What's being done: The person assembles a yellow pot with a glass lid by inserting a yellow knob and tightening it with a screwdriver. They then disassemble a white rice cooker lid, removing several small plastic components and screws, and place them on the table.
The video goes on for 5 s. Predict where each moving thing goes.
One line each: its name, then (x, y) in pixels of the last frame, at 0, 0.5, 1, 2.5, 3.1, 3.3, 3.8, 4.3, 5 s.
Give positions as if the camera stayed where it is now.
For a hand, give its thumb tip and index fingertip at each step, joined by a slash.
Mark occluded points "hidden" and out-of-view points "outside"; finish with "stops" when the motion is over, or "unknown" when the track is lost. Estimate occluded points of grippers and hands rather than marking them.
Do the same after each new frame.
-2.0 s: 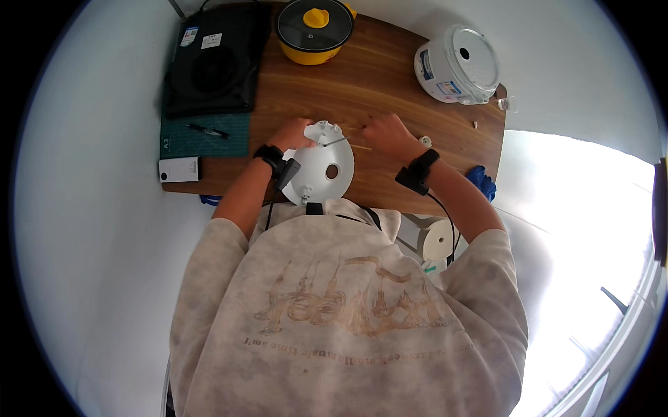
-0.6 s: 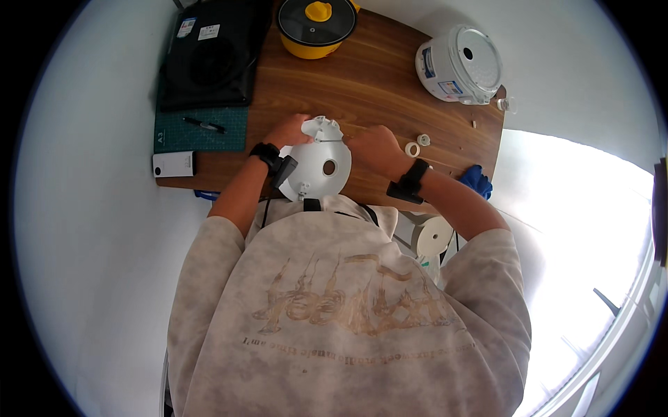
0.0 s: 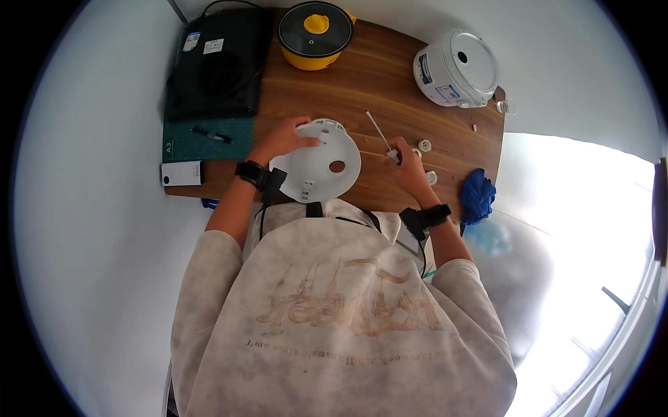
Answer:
white rice cooker lid: (317, 163) (338, 160) (354, 204) (429, 196) (436, 192) (434, 192) (430, 191) (426, 189) (372, 150)
screwdriver: (388, 148) (419, 154) (460, 173) (462, 182) (464, 195) (460, 191) (463, 189) (456, 187) (408, 174)
left hand: (317, 144)/(315, 131) (328, 134)/(325, 114) (333, 192)/(350, 133) (400, 186)/(391, 137) (415, 176)/(404, 128) (414, 176)/(402, 131) (408, 173)/(398, 127) (404, 175)/(394, 126) (347, 138)/(338, 126)
right hand: (383, 160)/(388, 151) (388, 166)/(394, 148) (419, 178)/(426, 162) (470, 203)/(468, 178) (473, 214)/(474, 188) (470, 213)/(472, 185) (471, 209)/(478, 185) (464, 207)/(470, 184) (426, 189)/(424, 176)

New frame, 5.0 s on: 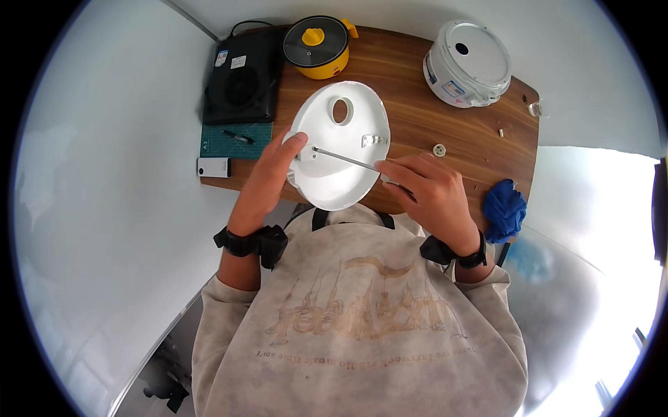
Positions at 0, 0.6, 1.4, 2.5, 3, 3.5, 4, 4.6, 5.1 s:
white rice cooker lid: (338, 145) (343, 132) (334, 151) (326, 143) (322, 127) (335, 136) (344, 171) (344, 178) (343, 179)
screwdriver: (367, 167) (358, 162) (340, 162) (334, 162) (342, 166) (402, 115) (372, 123) (380, 159) (375, 167)
left hand: (301, 133)/(312, 125) (305, 135)/(316, 119) (307, 141)/(315, 141) (296, 135)/(297, 123) (278, 128)/(283, 114) (277, 141)/(295, 136) (328, 134)/(328, 131) (337, 146)/(337, 139) (334, 147)/(333, 141)
right hand: (392, 183)/(382, 168) (368, 180)/(364, 166) (347, 171)/(348, 169) (358, 178)/(345, 161) (352, 180)/(341, 172) (389, 139)/(397, 125) (373, 143)/(372, 131) (384, 168)/(386, 161) (382, 172)/(379, 170)

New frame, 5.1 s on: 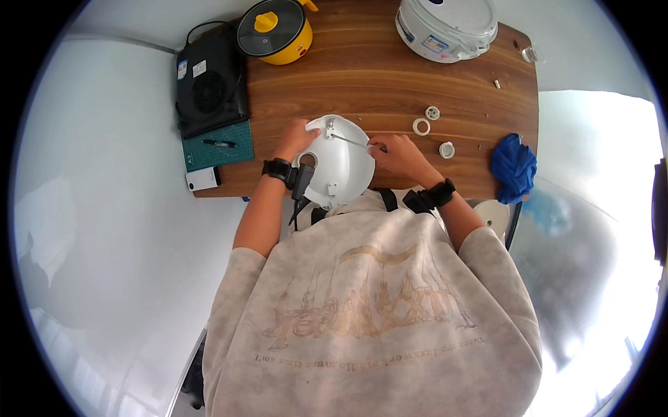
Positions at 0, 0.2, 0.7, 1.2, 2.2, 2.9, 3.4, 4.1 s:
screwdriver: (364, 145) (363, 145) (360, 146) (359, 146) (349, 135) (346, 124) (370, 146) (368, 149)
right hand: (372, 149)/(370, 147) (371, 148)/(368, 148) (368, 149)/(365, 150) (365, 149)/(364, 150) (366, 140)/(364, 139) (362, 119)/(351, 118) (375, 149)/(374, 152) (373, 150)/(370, 153)

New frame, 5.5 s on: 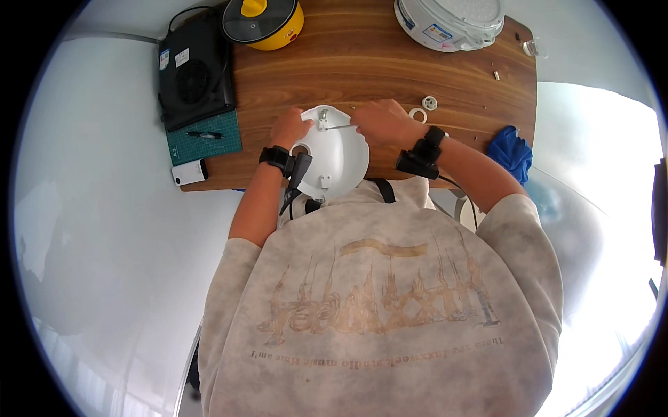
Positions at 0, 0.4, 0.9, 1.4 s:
white rice cooker lid: (329, 152) (320, 137) (299, 125) (297, 132)
screwdriver: (353, 126) (359, 123) (382, 95) (379, 93)
left hand: (310, 122)/(303, 116) (295, 112)/(291, 112) (266, 123)/(267, 119) (262, 132)/(264, 128)
right hand: (363, 132)/(367, 131) (368, 133)/(365, 126) (386, 111)/(390, 98) (387, 108)/(391, 94)

